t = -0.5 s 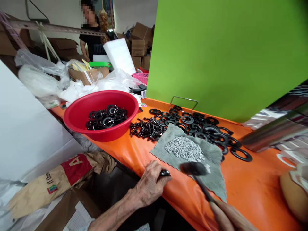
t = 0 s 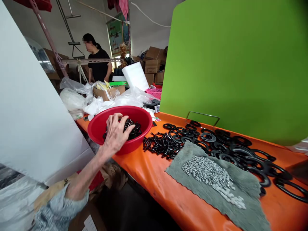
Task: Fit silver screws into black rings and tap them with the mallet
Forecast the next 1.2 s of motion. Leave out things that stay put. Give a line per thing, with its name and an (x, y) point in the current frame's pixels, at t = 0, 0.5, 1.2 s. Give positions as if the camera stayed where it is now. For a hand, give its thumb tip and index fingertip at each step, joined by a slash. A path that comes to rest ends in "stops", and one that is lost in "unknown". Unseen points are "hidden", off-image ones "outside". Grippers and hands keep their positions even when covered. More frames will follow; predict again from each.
left hand: (134, 126)/(133, 122) (147, 152)/(149, 150) (159, 180)/(160, 184)

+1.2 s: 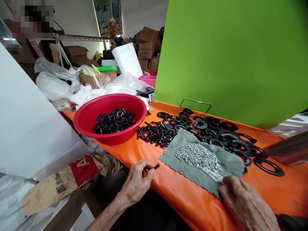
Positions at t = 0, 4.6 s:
left hand: (153, 169)/(154, 173) (197, 213)/(182, 177)

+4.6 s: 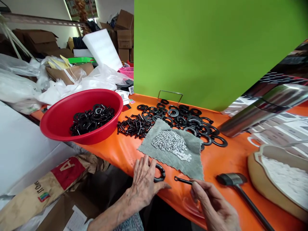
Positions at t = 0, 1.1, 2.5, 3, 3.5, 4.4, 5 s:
black-handled mallet: (242, 192) (242, 192) hidden hidden (211, 177) stops
left hand: (166, 188)/(156, 161) (157, 171)/(160, 172) (157, 171)/(160, 177) (157, 172)/(159, 177) (155, 172)/(160, 176) (153, 172)/(154, 175) (153, 174)/(153, 178)

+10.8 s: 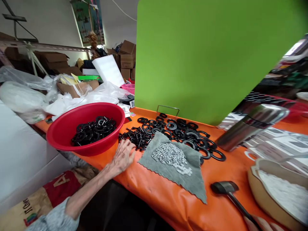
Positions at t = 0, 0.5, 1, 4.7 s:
short black pin: hidden hidden (136, 155) (178, 202)
left hand: (134, 151)/(136, 150) (134, 147)/(136, 148) (136, 155)/(137, 158) (169, 202)/(157, 175)

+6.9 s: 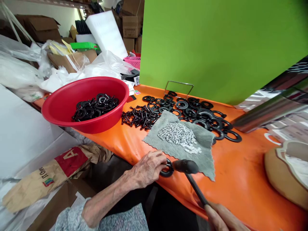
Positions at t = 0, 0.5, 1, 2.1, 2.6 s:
black ring: (167, 169) (167, 168) (167, 167) (159, 167) (162, 170)
left hand: (165, 165)/(165, 171) (164, 165)/(166, 170) (164, 164)/(167, 169) (158, 163)/(156, 168) (159, 167)/(158, 169)

